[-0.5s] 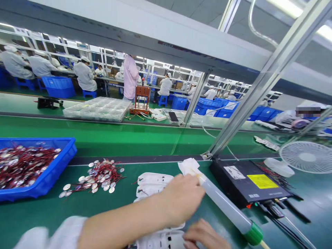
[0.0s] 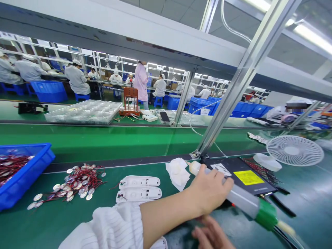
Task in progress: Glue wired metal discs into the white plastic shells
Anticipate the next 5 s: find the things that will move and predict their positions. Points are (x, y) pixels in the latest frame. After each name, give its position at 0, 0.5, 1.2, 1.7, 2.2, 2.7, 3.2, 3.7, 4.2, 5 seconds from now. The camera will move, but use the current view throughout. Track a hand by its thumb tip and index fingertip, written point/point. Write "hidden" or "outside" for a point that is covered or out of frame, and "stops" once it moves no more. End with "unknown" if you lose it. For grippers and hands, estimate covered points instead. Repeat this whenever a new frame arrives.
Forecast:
translucent glue syringe with green tape: (236, 195) (213, 159) (172, 164) (172, 168) (172, 168) (173, 167) (174, 165) (174, 166) (175, 167) (181, 171)
left hand: (224, 191)/(227, 182) (176, 176)/(175, 150) (129, 185)/(133, 177) (129, 186)/(133, 177) (130, 186)/(133, 178) (130, 185)/(132, 177) (130, 185)/(133, 177) (130, 185)/(133, 177) (130, 185)/(133, 177) (128, 188)/(129, 177)
right hand: (197, 213)/(201, 203) (168, 161)/(171, 160) (139, 170)/(147, 176) (137, 172)/(145, 173) (138, 172)/(144, 174) (138, 173)/(145, 180) (140, 173)/(147, 183) (141, 172)/(148, 182) (140, 172)/(147, 182) (147, 177)/(152, 193)

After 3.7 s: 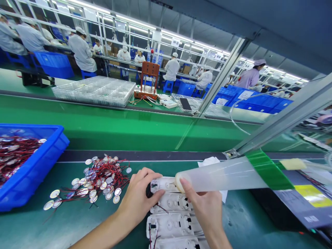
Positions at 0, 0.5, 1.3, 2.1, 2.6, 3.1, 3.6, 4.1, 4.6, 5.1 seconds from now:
translucent glue syringe with green tape: (229, 175) (232, 177) (254, 190) (241, 189) (235, 185) (232, 181) (238, 186) (240, 183) (286, 216) (266, 223)
left hand: (162, 188)/(163, 177) (162, 187)/(163, 177) (164, 195)/(163, 180) (165, 204)/(167, 195) (165, 206)/(166, 195) (165, 206)/(166, 194) (165, 205)/(166, 194) (164, 206)/(165, 194) (167, 220)/(169, 202) (160, 230)/(165, 215)
right hand: (181, 176)/(187, 188) (181, 177)/(186, 188) (198, 189)/(202, 210) (183, 193)/(186, 195) (183, 193)/(185, 199) (185, 190)/(188, 198) (182, 191)/(185, 195) (187, 190)/(189, 197) (213, 210)/(212, 215) (189, 218)/(189, 215)

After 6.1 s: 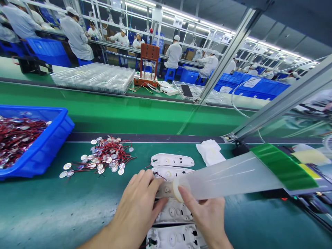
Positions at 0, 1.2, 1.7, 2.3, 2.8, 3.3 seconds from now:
translucent glue syringe with green tape: (239, 176) (246, 178) (240, 173) (278, 210) (265, 211) (262, 204)
left hand: (160, 193)/(164, 183) (160, 193)/(163, 183) (160, 192)/(163, 182) (172, 243)/(163, 216) (173, 243)/(166, 216) (174, 247)/(166, 218)
right hand: (182, 183)/(184, 185) (184, 179)/(187, 182) (183, 182)/(187, 186) (207, 203)/(210, 193) (190, 203)/(198, 192) (188, 204)/(191, 198)

